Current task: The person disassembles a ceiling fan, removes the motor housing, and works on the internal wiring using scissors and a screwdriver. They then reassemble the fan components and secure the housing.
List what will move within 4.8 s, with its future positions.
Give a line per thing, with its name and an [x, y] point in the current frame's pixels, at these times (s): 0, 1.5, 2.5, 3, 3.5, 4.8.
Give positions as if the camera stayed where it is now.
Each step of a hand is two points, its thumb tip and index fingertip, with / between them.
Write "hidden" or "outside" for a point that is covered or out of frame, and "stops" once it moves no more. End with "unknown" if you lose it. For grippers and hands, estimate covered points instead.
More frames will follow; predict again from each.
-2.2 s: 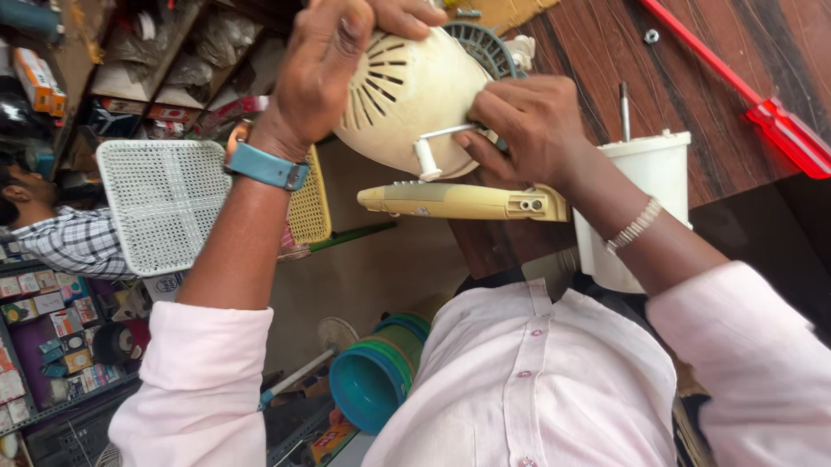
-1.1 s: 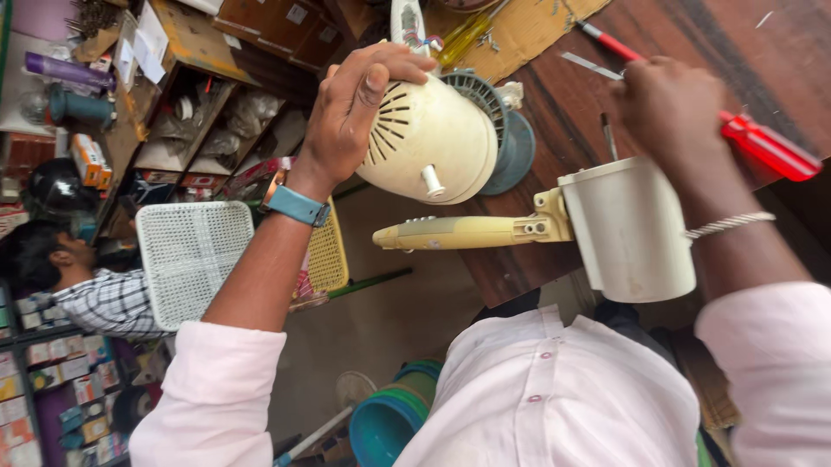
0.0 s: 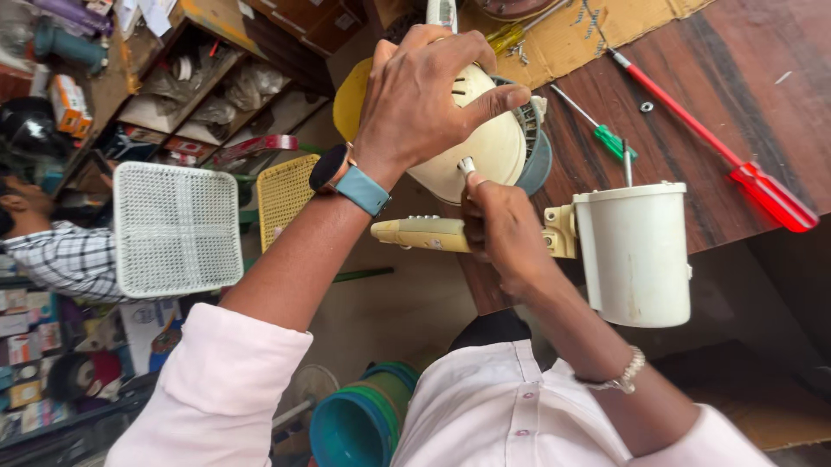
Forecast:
small white oscillation knob: [469, 169] [600, 304] [626, 250] [539, 303] [477, 283] [634, 74]
cream vented motor cover: [475, 136] hidden [498, 130] [481, 100] stops
fan motor with grey base: [527, 130] hidden [552, 149] [538, 169] stops
right hand: [477, 168]/[473, 211] [644, 300]/[600, 318] [621, 266]/[616, 227] [569, 288]/[565, 262] [513, 292]/[527, 269] [632, 64]/[634, 53]

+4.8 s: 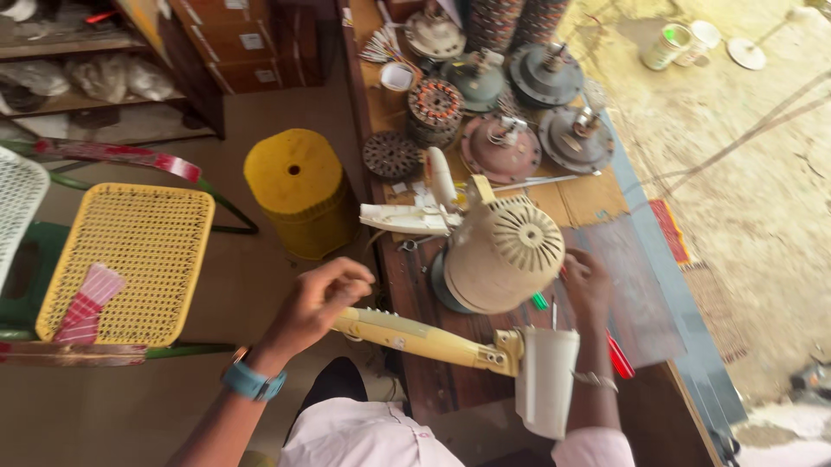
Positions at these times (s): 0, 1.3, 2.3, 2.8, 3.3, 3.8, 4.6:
small white oscillation knob: [571, 263] hidden hidden hidden [547, 263] stops
cream vented motor cover: [506, 253] [513, 269] [533, 272] [545, 273] [507, 278] [497, 287] [503, 282]
fan motor with grey base: [451, 279] [495, 290] [501, 310] [497, 304] hidden hidden hidden
left hand: [358, 281]/[367, 284] [483, 222]/[494, 210] [479, 286]/[513, 235] [485, 304]/[515, 218] [475, 318]/[540, 214] [470, 316]/[480, 240] [464, 308]/[487, 233]
right hand: [565, 254]/[562, 245] [504, 312]/[525, 230] [533, 317]/[555, 228] [541, 322]/[583, 241] [550, 313]/[557, 291] [788, 460]/[821, 385] [581, 338]/[594, 290]

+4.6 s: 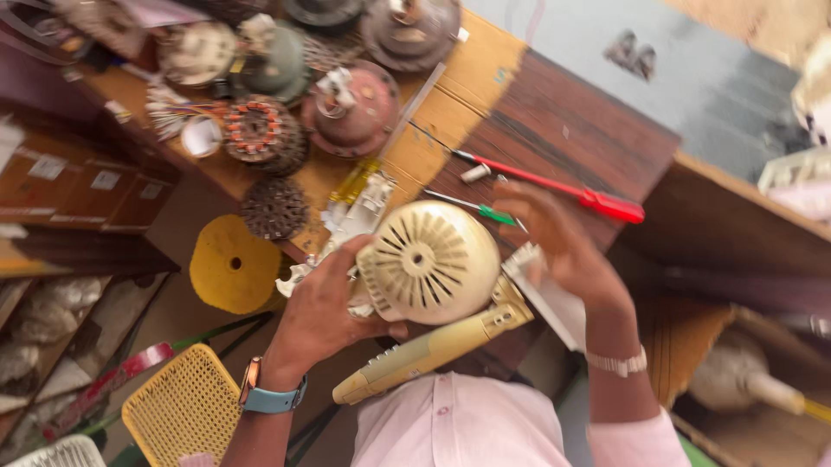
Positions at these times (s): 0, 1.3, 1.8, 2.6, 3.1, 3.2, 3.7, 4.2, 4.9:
cream vented motor cover: [428, 262] [437, 252] [438, 259] [451, 238] [652, 96] [666, 74] [557, 117] [555, 131] [555, 131]
fan motor with grey base: hidden [432, 231] [441, 230] [424, 244] [440, 250] [432, 250] [424, 252] stops
left hand: [407, 330]/[370, 240] [451, 271]/[409, 180] [451, 272]/[415, 186] [436, 284]/[399, 203] [408, 303]/[378, 209] [405, 306]/[370, 211] [355, 309]/[282, 248] [359, 393]/[349, 375] [364, 392]/[362, 356]
right hand: [533, 264]/[518, 190] [478, 289]/[397, 208] [481, 312]/[397, 212] [481, 281]/[406, 190] [665, 125]/[687, 19] [675, 95]/outside [545, 119]/[550, 62] [586, 217]/[575, 210] [490, 444]/[488, 427]

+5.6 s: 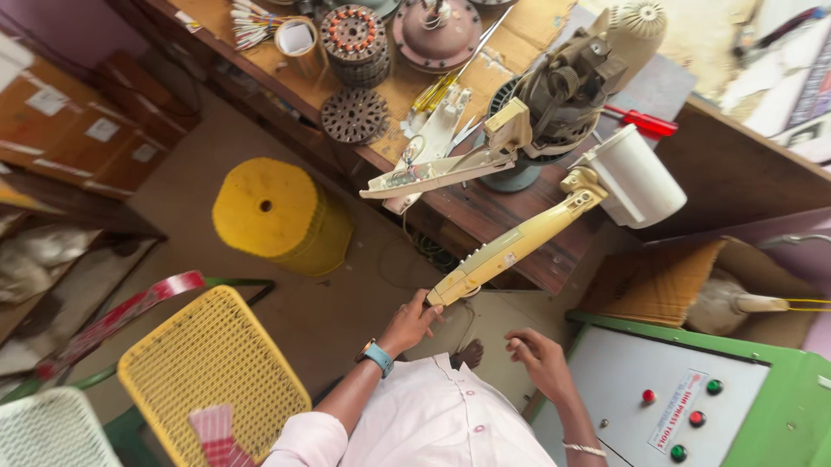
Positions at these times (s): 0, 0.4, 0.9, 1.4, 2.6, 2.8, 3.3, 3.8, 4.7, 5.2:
left hand: [446, 303]/[439, 293] [399, 316]/[398, 305] [338, 285]/[339, 282] [352, 283]/[356, 279] [477, 301]/[479, 257] [473, 292]/[477, 255] [472, 291]/[475, 260] [467, 292]/[472, 262] [450, 268]/[459, 260] [448, 268]/[452, 258]
right hand: [511, 338]/[507, 337] [494, 375]/[486, 376] [447, 393]/[445, 390] [424, 394]/[424, 392] [473, 384]/[468, 382] [468, 400]/[463, 396] [463, 388]/[458, 384] [472, 385]/[467, 383] [473, 376]/[467, 373] [477, 376]/[473, 374]

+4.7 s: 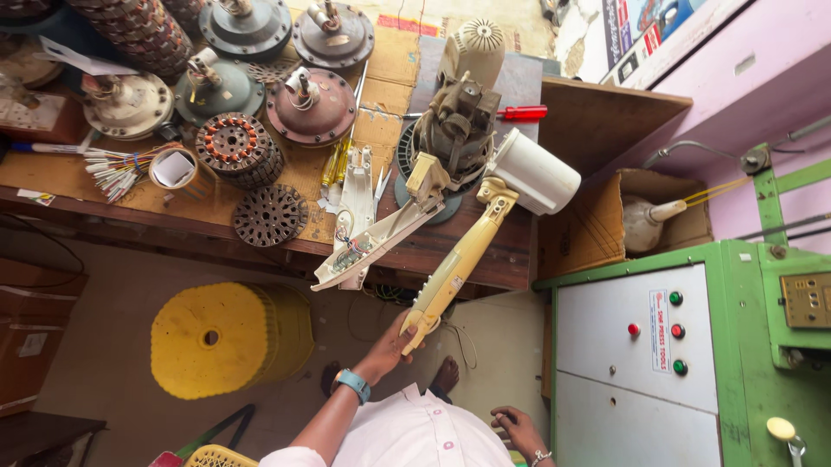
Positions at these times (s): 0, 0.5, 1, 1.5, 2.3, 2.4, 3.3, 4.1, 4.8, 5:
left hand: [420, 319]/[423, 303] [418, 319]/[415, 304] [326, 402]/[319, 398] [334, 388]/[333, 381] [369, 380]/[367, 373] [369, 382]/[367, 375] [373, 390]/[371, 382] [369, 381]/[365, 373] [313, 302]/[322, 297] [324, 258]/[322, 237]
right hand: [486, 402]/[479, 401] [489, 399]/[484, 398] [489, 394]/[483, 394] [483, 401]/[477, 400] [483, 414]/[476, 410] [484, 413]/[477, 410] [482, 418]/[475, 414] [476, 408]/[470, 404] [475, 407]/[472, 406] [468, 410]/[465, 407]

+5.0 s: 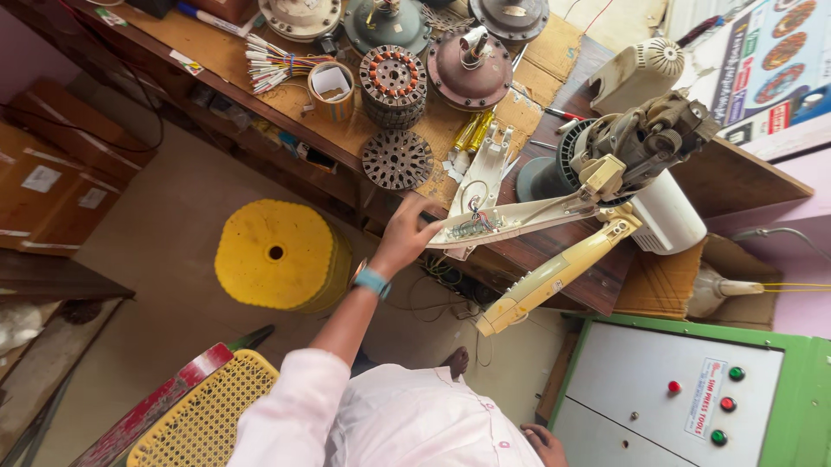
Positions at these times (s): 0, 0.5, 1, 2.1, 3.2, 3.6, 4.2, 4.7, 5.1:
white casing half with switch and wires: [496, 222] [489, 244] [506, 275] [524, 283] [516, 286] [518, 288] [523, 285] stops
plain white casing half: [482, 175] [482, 175] [434, 234] [446, 244] [444, 244] [445, 244] [443, 248] [446, 258] [475, 262]
left hand: [440, 221]/[445, 201] [468, 233]/[473, 219] [481, 280]/[476, 274] [501, 305]/[500, 290] [493, 290]/[496, 275] [506, 302]/[506, 280] [521, 261]/[522, 240] [504, 281]/[503, 275] [505, 312]/[508, 287]
right hand: [511, 407]/[505, 404] [496, 435]/[492, 427] [504, 417]/[498, 414] [527, 325]/[502, 309] [534, 344]/[501, 315] [545, 338]/[502, 317] [555, 341]/[505, 317] [564, 331]/[522, 311] [560, 334]/[514, 313]

